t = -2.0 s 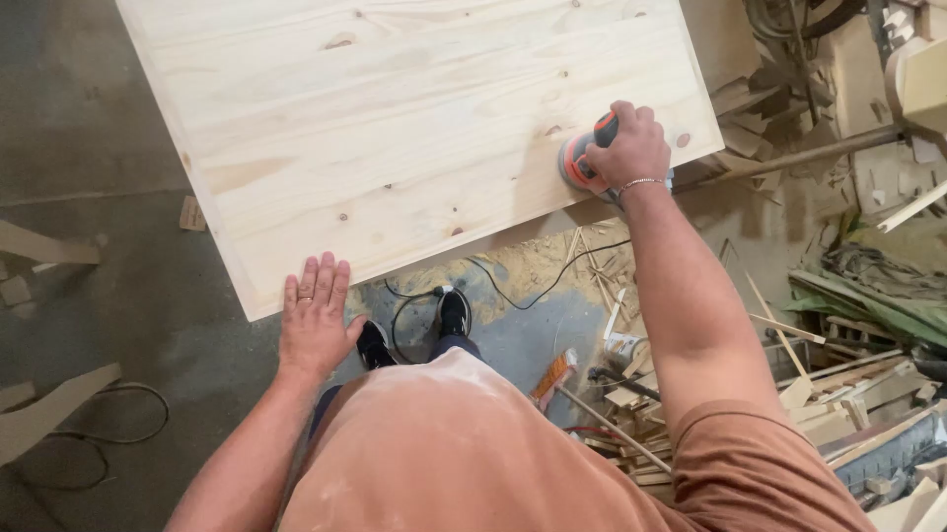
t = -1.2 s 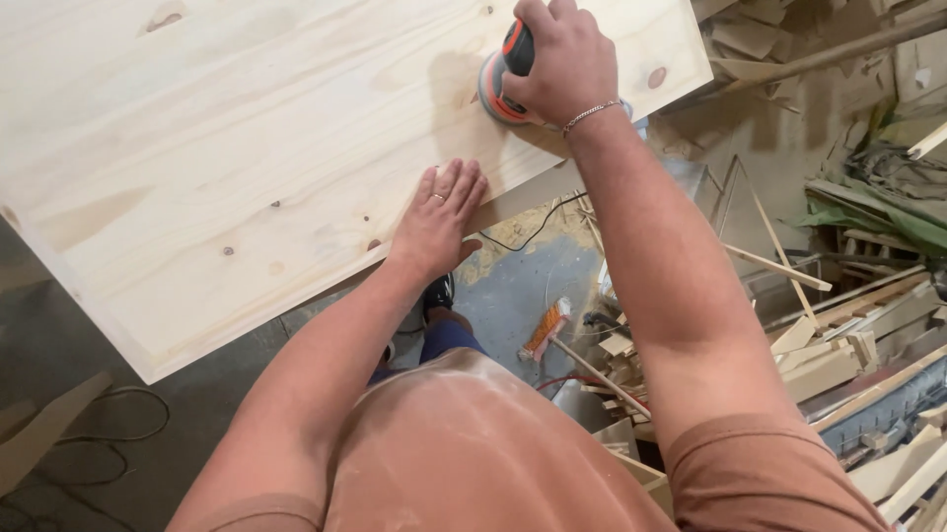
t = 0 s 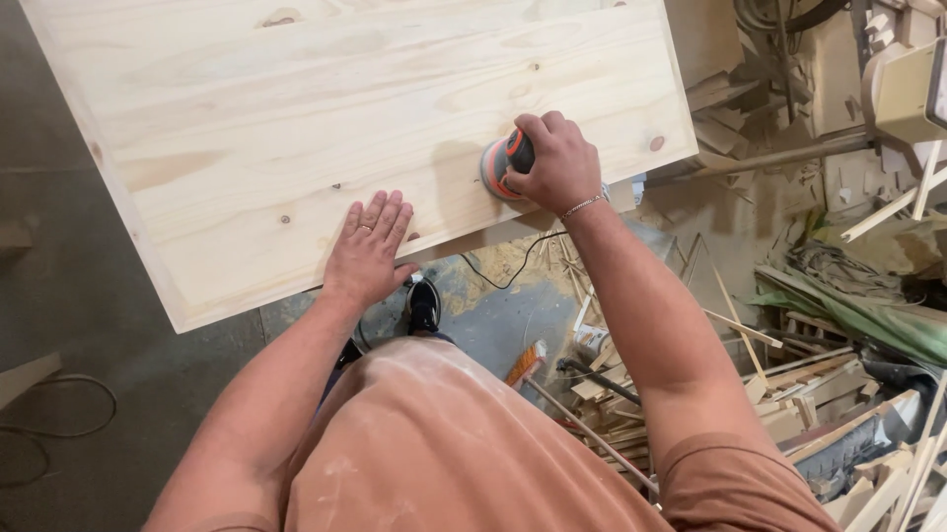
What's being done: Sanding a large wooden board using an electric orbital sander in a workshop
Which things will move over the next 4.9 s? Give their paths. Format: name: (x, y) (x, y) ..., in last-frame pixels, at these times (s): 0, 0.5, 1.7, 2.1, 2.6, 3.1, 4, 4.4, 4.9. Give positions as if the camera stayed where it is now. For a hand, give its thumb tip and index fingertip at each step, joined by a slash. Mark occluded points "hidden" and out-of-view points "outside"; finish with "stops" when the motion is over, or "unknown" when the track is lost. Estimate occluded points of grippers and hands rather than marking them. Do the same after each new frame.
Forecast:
orange and grey electric orbital sander: (513, 163) (515, 164) (505, 180) (501, 161) (488, 196) (541, 159) (509, 170) (515, 182) (483, 180)
right hand: (511, 174)/(521, 125) (514, 172)/(528, 124) (499, 190)/(514, 142) (500, 164)/(513, 118) (485, 206)/(498, 159) (544, 156)/(563, 113) (504, 176)/(520, 131) (513, 191)/(529, 146) (482, 191)/(493, 140)

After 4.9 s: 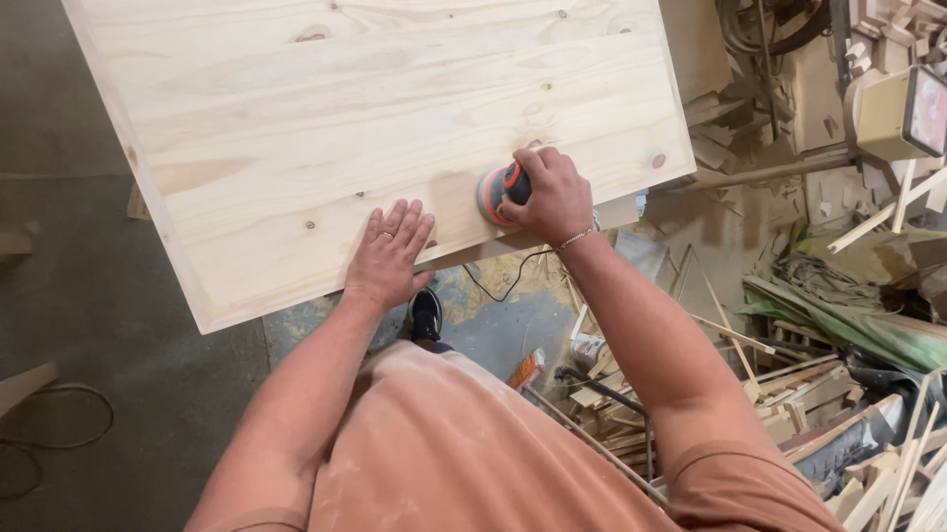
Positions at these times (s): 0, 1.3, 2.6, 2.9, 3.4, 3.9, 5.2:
orange and grey electric orbital sander: (507, 192) (476, 210) (553, 175) (526, 194) (513, 207) (576, 191) (495, 226)
right hand: (506, 202)/(518, 155) (469, 218)/(483, 174) (555, 172)/(581, 137) (522, 197)/(544, 157) (509, 209)/(531, 170) (578, 184)/(602, 156) (485, 231)/(502, 190)

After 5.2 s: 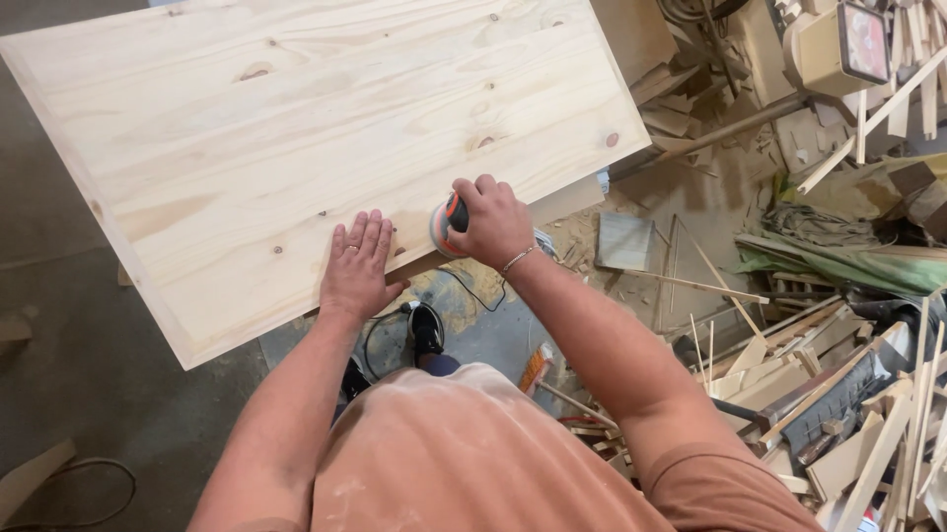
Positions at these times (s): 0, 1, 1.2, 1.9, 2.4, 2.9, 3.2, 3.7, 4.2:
orange and grey electric orbital sander: (459, 225) (515, 196) (540, 184) (587, 158) (572, 169) (541, 158) (541, 159) (545, 150) (561, 153)
left hand: (409, 288)/(387, 223) (411, 289)/(390, 225) (410, 290)/(392, 224) (490, 286)/(491, 228) (472, 287)/(477, 230) (448, 292)/(449, 235) (454, 293)/(452, 236) (467, 279)/(451, 222) (481, 266)/(462, 206)
right hand: (450, 231)/(458, 189) (513, 197)/(526, 158) (538, 181)/(553, 146) (586, 156)/(599, 121) (567, 172)/(578, 136) (535, 157)/(550, 121) (534, 159)/(546, 123) (542, 154)/(549, 114) (555, 157)/(564, 117)

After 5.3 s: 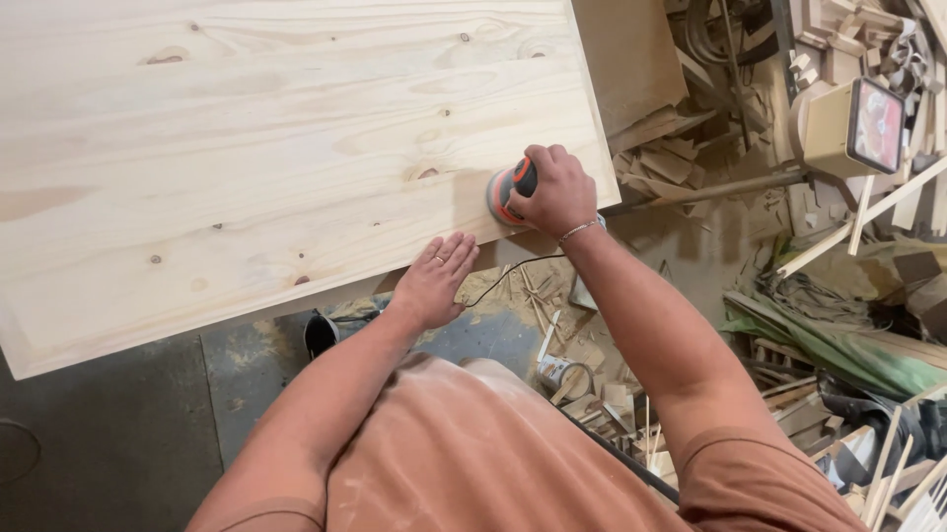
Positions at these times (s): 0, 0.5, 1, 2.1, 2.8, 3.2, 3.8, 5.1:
orange and grey electric orbital sander: (516, 192) (491, 203) (452, 206) (425, 209) (411, 220) (398, 212) (511, 201) (427, 216)
left hand: (463, 312)/(477, 250) (410, 313)/(410, 256) (399, 313)/(393, 254) (389, 321)/(379, 260) (385, 322)/(372, 263) (383, 321)/(371, 262) (380, 322)/(367, 263) (370, 300)/(350, 240)
right hand: (515, 195)/(530, 156) (485, 207)/(499, 165) (444, 212)/(452, 169) (416, 216)/(423, 172) (403, 226)/(408, 183) (390, 218)/(395, 172) (508, 202)/(526, 164) (413, 224)/(418, 179)

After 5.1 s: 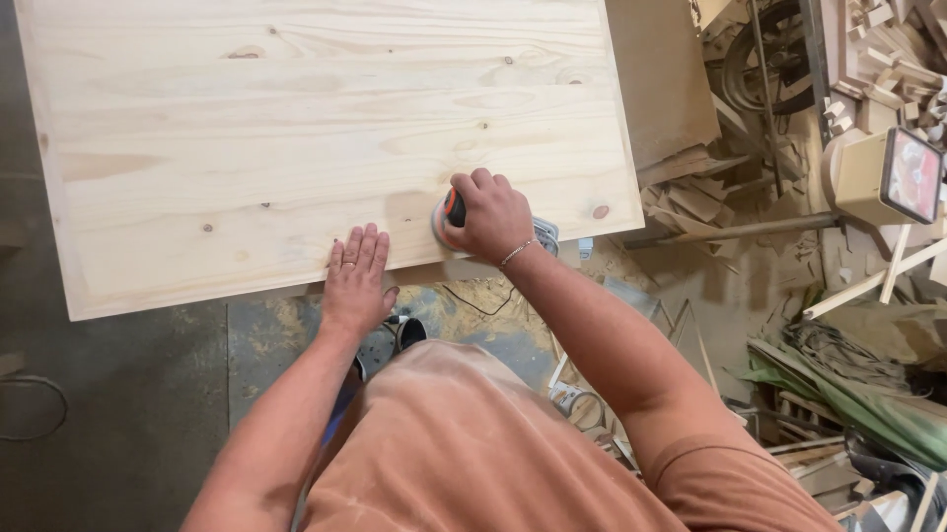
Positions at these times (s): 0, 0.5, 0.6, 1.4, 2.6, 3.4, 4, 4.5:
orange and grey electric orbital sander: (460, 219) (439, 208) (437, 208) (418, 232) (326, 219) (354, 249) (338, 224) (320, 212)
left hand: (396, 295)/(385, 236) (383, 304)/(366, 245) (381, 305)/(364, 246) (318, 316)/(289, 252) (173, 321)/(128, 267) (145, 267)/(80, 220) (132, 256)/(57, 213) (127, 252)/(53, 208)
right hand: (446, 224)/(456, 184) (422, 211)/(430, 172) (420, 209)/(427, 171) (405, 245)/(404, 210) (303, 207)/(330, 185) (338, 233)/(365, 214) (324, 205)/(341, 183) (304, 193)/(318, 171)

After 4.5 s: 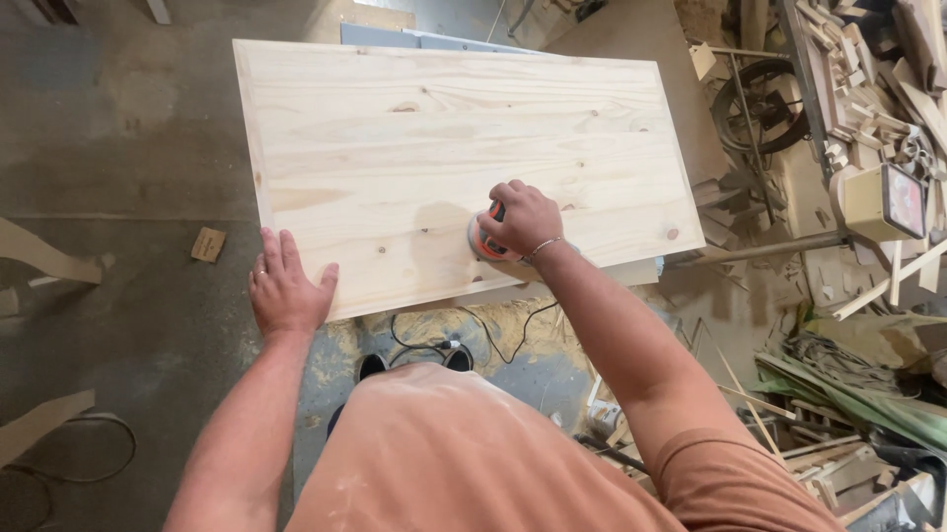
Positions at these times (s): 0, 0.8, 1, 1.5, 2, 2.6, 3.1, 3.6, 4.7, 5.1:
orange and grey electric orbital sander: (496, 232) (501, 232) (514, 246) (498, 261) (473, 227) (511, 251) (482, 259) (486, 221) (467, 235) (484, 217)
right hand: (487, 216)/(494, 199) (485, 217)/(498, 205) (500, 230)/(511, 218) (485, 245)/(497, 234) (447, 201)/(467, 165) (500, 254)/(498, 233) (458, 252)/(460, 214) (463, 205)/(471, 173) (444, 224)/(446, 197) (460, 198)/(472, 186)

